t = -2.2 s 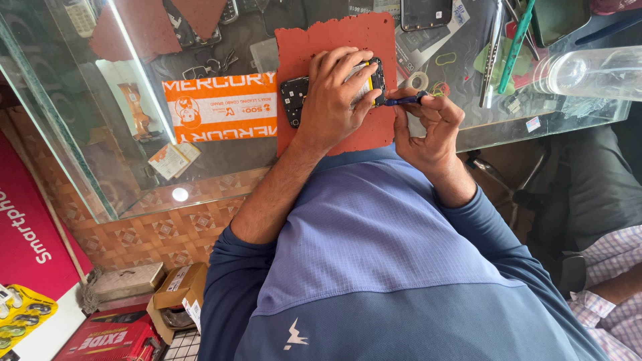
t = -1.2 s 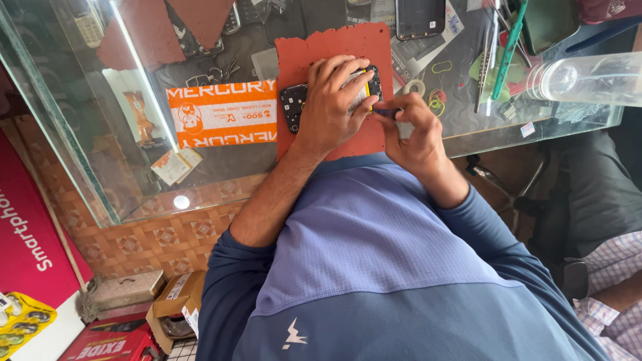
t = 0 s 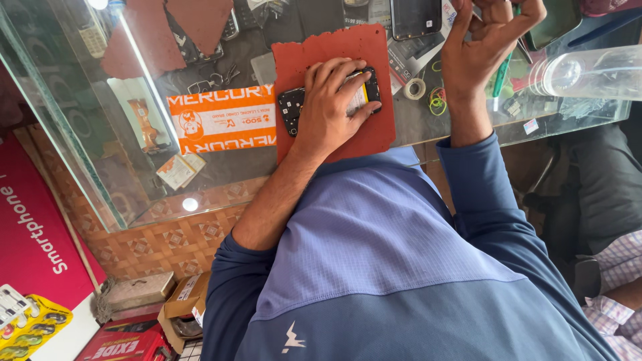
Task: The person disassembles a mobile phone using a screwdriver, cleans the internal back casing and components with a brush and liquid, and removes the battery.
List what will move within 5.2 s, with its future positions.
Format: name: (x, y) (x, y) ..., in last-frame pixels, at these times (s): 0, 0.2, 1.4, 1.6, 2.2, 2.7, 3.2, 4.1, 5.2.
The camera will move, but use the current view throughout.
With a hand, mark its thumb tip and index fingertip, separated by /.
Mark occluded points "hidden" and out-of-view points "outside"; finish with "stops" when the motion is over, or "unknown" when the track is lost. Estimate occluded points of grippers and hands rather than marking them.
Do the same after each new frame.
blue precision screwdriver: hidden hidden (407, 82) (400, 88) (405, 104) (400, 107) (392, 109) (389, 113) outside
left hand: (376, 107)/(367, 75) (376, 107)/(367, 76) (366, 90)/(358, 86) (368, 93)/(360, 85) (372, 103)/(366, 81) (373, 104)/(366, 83) (376, 105)/(365, 83) (350, 96)/(362, 80) (380, 110)/(366, 85)
right hand: outside outside (399, 88)/(434, 81) (393, 94)/(423, 88) (400, 111)/(424, 105) (395, 112)/(419, 108) (377, 117)/(409, 108) (378, 117)/(403, 112) outside

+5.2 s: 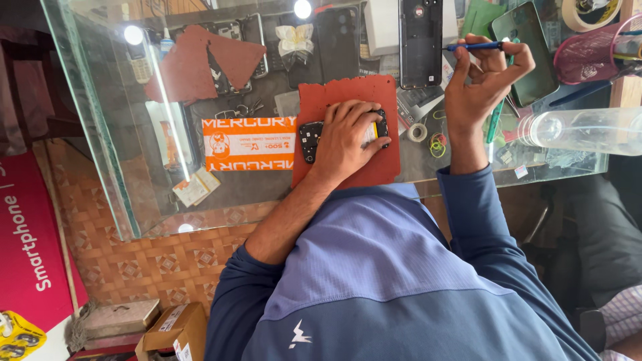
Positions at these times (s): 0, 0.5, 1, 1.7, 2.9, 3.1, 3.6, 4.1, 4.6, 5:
blue precision screwdriver: (478, 46) (465, 57) (414, 101) (402, 107) (392, 117) (396, 118) (391, 120) (395, 120) (389, 120) (400, 113)
left hand: (388, 142)/(377, 119) (384, 135)/(376, 115) (376, 126)/(370, 118) (374, 125)/(368, 119) (372, 128)/(371, 112) (380, 136)/(372, 112) (383, 145)/(372, 111) stops
right hand: (462, 48)/(501, 45) (448, 60)/(486, 57) (401, 107)/(443, 90) (396, 116)/(425, 99) (388, 125)/(409, 114) (382, 124)/(413, 112) (377, 128)/(406, 115) (380, 119)/(410, 114) (383, 122)/(399, 114) (389, 118)/(418, 105)

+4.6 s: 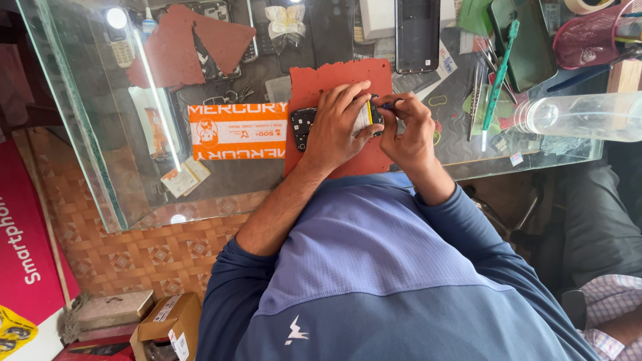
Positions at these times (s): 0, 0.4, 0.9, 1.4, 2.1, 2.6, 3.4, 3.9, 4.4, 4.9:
blue precision screwdriver: (388, 106) (400, 99) (467, 11) (451, 28) (407, 94) (398, 99) (396, 104) (391, 107) stops
left hand: (382, 130)/(369, 95) (383, 129)/(369, 94) (383, 130)/(377, 105) (383, 124)/(374, 96) (371, 108)/(365, 100) (372, 109)/(369, 101) (360, 112)/(367, 95) stops
right hand: (382, 108)/(399, 100) (388, 104)/(419, 90) (450, 15)/(492, 6) (435, 33)/(474, 24) (396, 103)/(434, 90) (393, 107)/(420, 96) (393, 112)/(415, 100) (387, 113)/(408, 106) (370, 109)/(403, 100) (378, 109)/(408, 104)

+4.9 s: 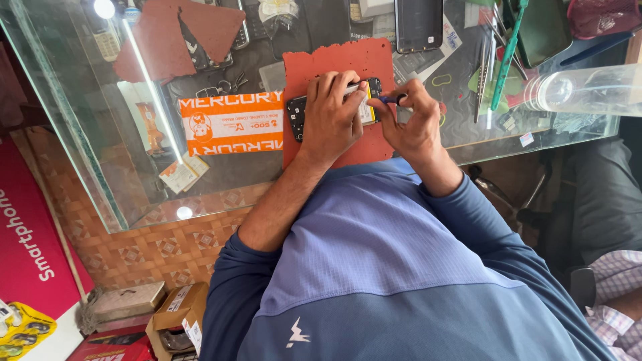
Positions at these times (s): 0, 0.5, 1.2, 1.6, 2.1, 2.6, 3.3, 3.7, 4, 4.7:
blue precision screwdriver: (390, 99) (389, 99) (386, 90) (382, 98) (433, 52) outside (463, 16) (486, 25) (489, 47) (450, 89)
left hand: (359, 100)/(364, 87) (358, 100)/(366, 87) (358, 103)/(367, 91) (356, 105)/(367, 91) (358, 104)/(369, 88) (356, 108)/(369, 90) (371, 90)/(371, 73) (410, 5)/outside outside (370, 92)/(353, 74)
right hand: (374, 99)/(405, 93) (372, 101)/(399, 92) (373, 108)/(400, 98) (377, 108)/(393, 101) (413, 62)/(459, 45) outside (445, 25)/(493, 14) (466, 30)/(516, 27) (471, 53)/(519, 49) (435, 98)/(485, 90)

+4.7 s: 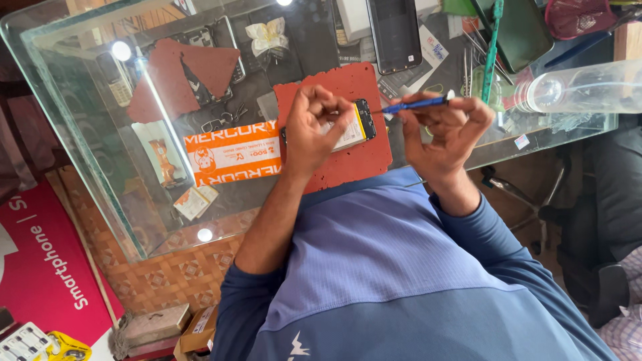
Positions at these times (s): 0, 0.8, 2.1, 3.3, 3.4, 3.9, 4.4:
blue precision screwdriver: (418, 103) (390, 124) (363, 100) (372, 93) (369, 93) (365, 95) (370, 91)
left hand: (348, 112)/(330, 97) (355, 128)/(332, 108) (345, 113)/(339, 89) (366, 139)/(345, 97) (368, 139)/(342, 94) (364, 138)/(341, 94) (360, 138)/(342, 93)
right hand: (407, 112)/(449, 102) (383, 129)/(418, 125) (360, 112)/(359, 106) (357, 102)/(379, 88) (351, 96)/(373, 85) stops

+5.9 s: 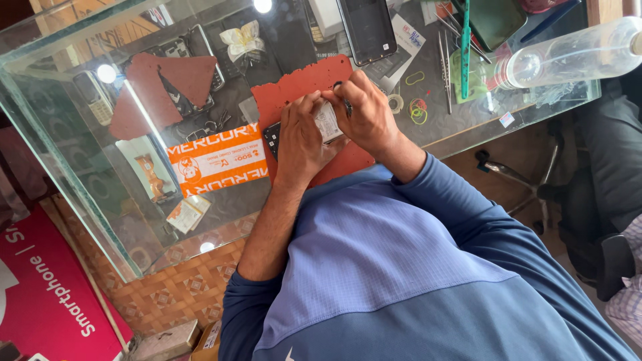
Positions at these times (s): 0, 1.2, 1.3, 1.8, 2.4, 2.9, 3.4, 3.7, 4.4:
blue precision screwdriver: (338, 88) (431, 39) stops
black phone back cover: (366, 25) (361, 23) (344, 47) (333, 99) (305, 91) (310, 109) (283, 87) (287, 94) (334, 86)
clear plastic spray bottle: (570, 55) (570, 55) (570, 55) (570, 55) (388, 165) (379, 130) (383, 163) (378, 160) (386, 147)
left hand: (346, 136)/(318, 92) (329, 82)/(303, 51) (326, 76)/(311, 48) (278, 85)/(335, 72) (268, 83)/(332, 68) (297, 101)/(347, 78) (265, 90)/(319, 61) (265, 93)/(320, 63) (293, 93)/(345, 67)
right hand: (327, 94)/(341, 87) (389, 49)/(397, 54) (380, 83)/(385, 82) (556, 77)/outside (378, 172)/(386, 66) (358, 124)/(373, 45) (364, 168)/(345, 116) (357, 160)/(351, 98) (358, 146)/(367, 84)

